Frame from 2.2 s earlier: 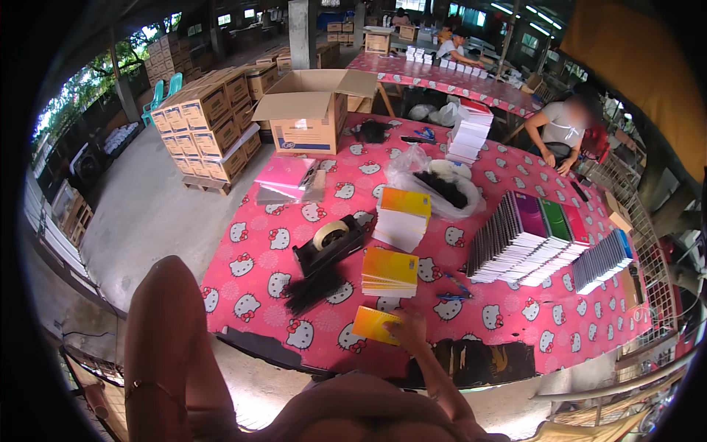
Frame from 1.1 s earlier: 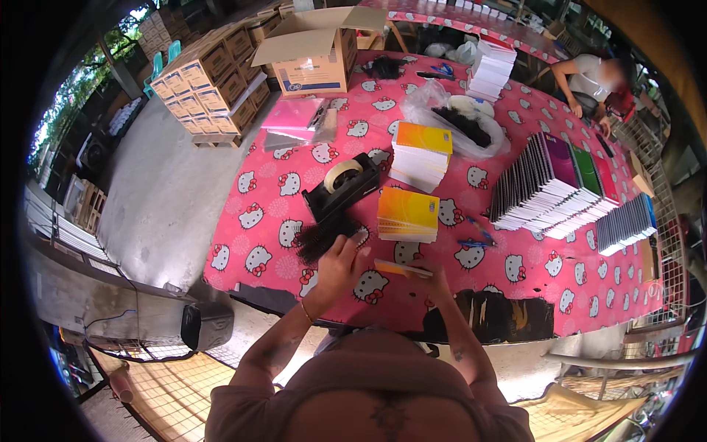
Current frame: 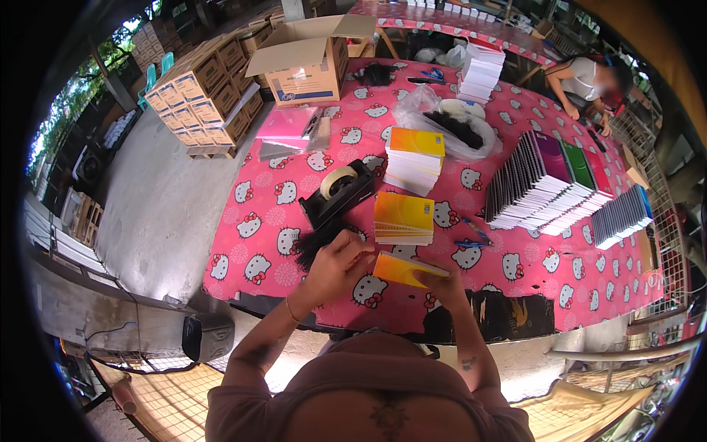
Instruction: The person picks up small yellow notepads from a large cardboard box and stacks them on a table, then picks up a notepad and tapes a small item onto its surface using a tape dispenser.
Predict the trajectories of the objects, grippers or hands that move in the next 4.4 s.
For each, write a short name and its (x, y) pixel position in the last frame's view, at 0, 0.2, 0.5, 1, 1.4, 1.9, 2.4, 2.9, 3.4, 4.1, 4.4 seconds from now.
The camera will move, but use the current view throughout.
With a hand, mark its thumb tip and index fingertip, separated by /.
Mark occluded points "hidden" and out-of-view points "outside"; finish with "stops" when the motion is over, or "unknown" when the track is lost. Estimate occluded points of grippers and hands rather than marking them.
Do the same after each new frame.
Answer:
small yellow notepad: (409, 271) (411, 273) (412, 273) (416, 263) (426, 259) (418, 254) (475, 205) (426, 256) (431, 245) (406, 240) (406, 242)
short stack of yellow notepads: (404, 218) (404, 218) (404, 218) (404, 218) (404, 218) (404, 218) (404, 218) (406, 224) (418, 255) stops
left hand: (371, 260)/(373, 248) (373, 264)/(379, 249) (375, 265)/(382, 251) (391, 265)/(387, 232) (397, 268)/(391, 227) (405, 267)/(389, 217) (353, 206)/(349, 191) (384, 220)/(388, 219) (333, 200)/(324, 174) (393, 244)/(385, 214) (399, 264)/(392, 225)
right hand: (414, 274)/(414, 261) (416, 276)/(415, 263) (419, 277)/(415, 264) (416, 268)/(416, 256) (420, 259)/(420, 242) (410, 261)/(407, 242) (480, 215)/(475, 203) (437, 259)/(428, 249) (436, 255)/(436, 242) (403, 247)/(402, 234) (403, 251)/(404, 235)

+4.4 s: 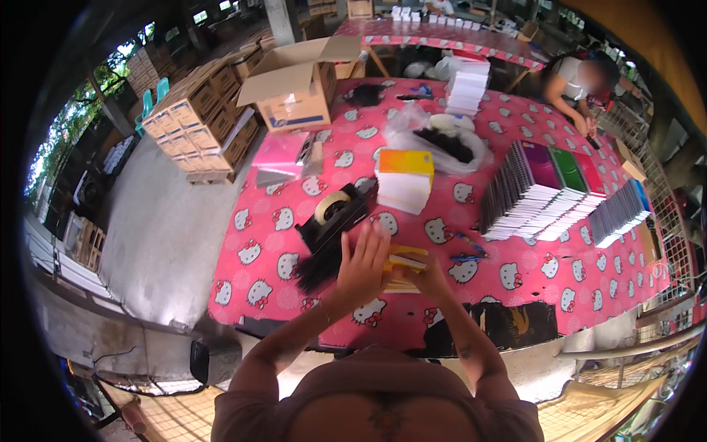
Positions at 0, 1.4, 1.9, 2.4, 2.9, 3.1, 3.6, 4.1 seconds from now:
small yellow notepad: (398, 262) (403, 265) (400, 261) (444, 250) (490, 284) (494, 289) stops
small yellow notepad: hidden hidden hidden hidden (392, 268) (397, 267) (407, 264) (404, 267)
left hand: (394, 284)/(383, 246) (406, 266)/(408, 255) (409, 273)/(412, 263) (444, 274)/(447, 254) (389, 291)/(396, 283) (394, 284)/(400, 277) (393, 271)/(404, 259) (387, 275)/(405, 256)
right hand: (397, 270)/(397, 255) (406, 271)/(406, 253) (428, 274)/(427, 267) (453, 277)/(464, 255) (471, 284)/(488, 260) (415, 292)/(423, 255) (414, 273)/(419, 248) (405, 270)/(412, 254)

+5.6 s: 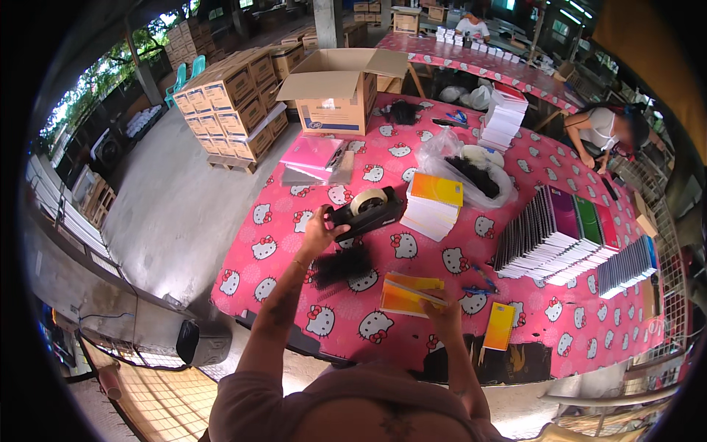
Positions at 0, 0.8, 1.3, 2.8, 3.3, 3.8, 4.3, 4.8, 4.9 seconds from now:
black tape dispenser: (366, 212) (366, 186) stops
left hand: (349, 227)/(329, 208) (377, 216)/(349, 201) (347, 275)/(346, 265) (399, 315)/(392, 280) (394, 314)/(398, 281) (404, 317)/(409, 282) (423, 321)/(425, 283) (426, 303)/(429, 282) (427, 301)/(430, 285)

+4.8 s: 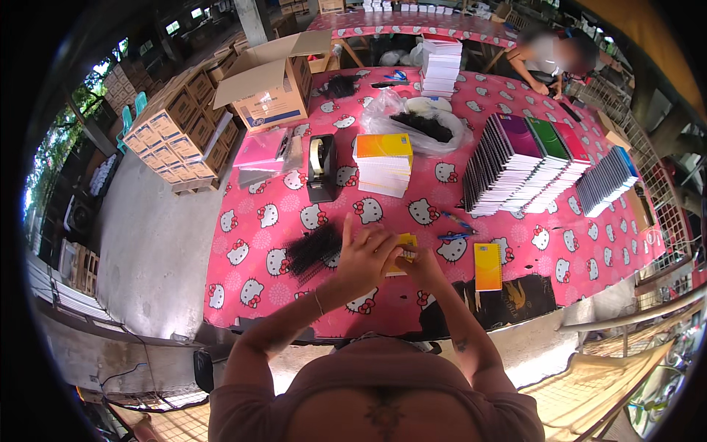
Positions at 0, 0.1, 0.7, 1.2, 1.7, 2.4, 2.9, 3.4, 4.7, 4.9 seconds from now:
small yellow notepad: (392, 252) (393, 252) (393, 253) (487, 261) (482, 268) stops
left hand: (400, 259)/(397, 236) (400, 256)/(399, 240) (403, 265)/(405, 257) (387, 277)/(394, 265) (379, 255)/(386, 236) (336, 269)/(334, 261) (344, 255)/(343, 245) (348, 251)/(349, 239) (353, 257)/(353, 245) (352, 258)/(352, 238)
right hand: (395, 261)/(393, 249) (398, 260)/(396, 244) (417, 263)/(415, 251) (474, 288)/(477, 265) (407, 260)/(416, 235) (398, 257)/(395, 248) (398, 258)/(396, 247) (396, 260)/(393, 250) stops

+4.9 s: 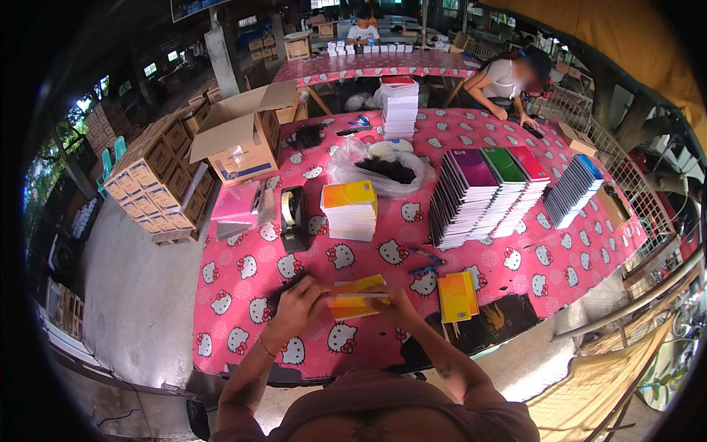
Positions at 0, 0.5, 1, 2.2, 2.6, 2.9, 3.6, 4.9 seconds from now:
small yellow notepad: (357, 296) (362, 292) (357, 290) (352, 285) (359, 285) (362, 286) (373, 296) (455, 298)
left hand: (328, 301)/(327, 283) (355, 310)/(328, 273) (364, 304)/(338, 265) (386, 315)/(372, 272) (375, 289)/(375, 272) (375, 291)/(377, 278) (385, 299)/(385, 288) (346, 301)/(351, 281)
right hand: (367, 302)/(363, 293) (368, 291)/(365, 280) (362, 294)/(358, 280) (366, 290)/(362, 269) (373, 288)/(374, 264) (399, 283)/(393, 276) (402, 295)/(404, 285) (372, 297)/(377, 282)

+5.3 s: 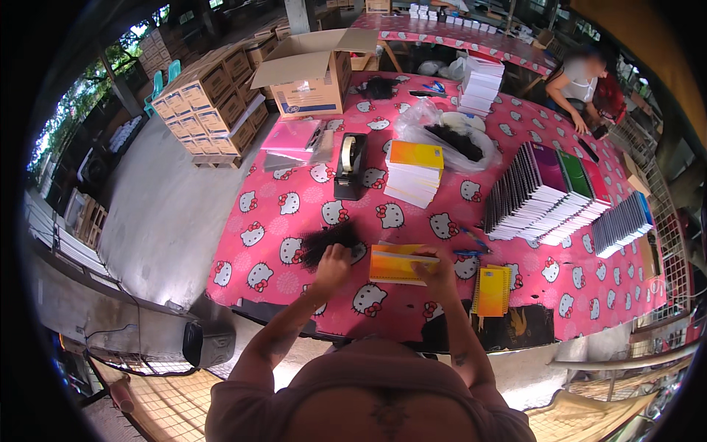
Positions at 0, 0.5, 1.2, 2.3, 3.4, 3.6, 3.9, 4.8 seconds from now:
small yellow notepad: (404, 259) (409, 256) (409, 258) (415, 257) (404, 252) (413, 255) (413, 259) (493, 255)
left hand: (347, 259)/(351, 246) (364, 255)/(368, 246) (376, 256)/(379, 243) (413, 268)/(408, 220) (429, 291)/(432, 252) (427, 260)/(430, 238) (424, 261)/(426, 248) (406, 277)/(412, 263)
right hand: (414, 263)/(420, 253) (415, 265)/(415, 253) (415, 267)/(414, 255) (420, 262)/(422, 244) (418, 259)/(441, 218) (418, 260)/(442, 219) (434, 266)/(442, 239) (486, 287)/(492, 264)

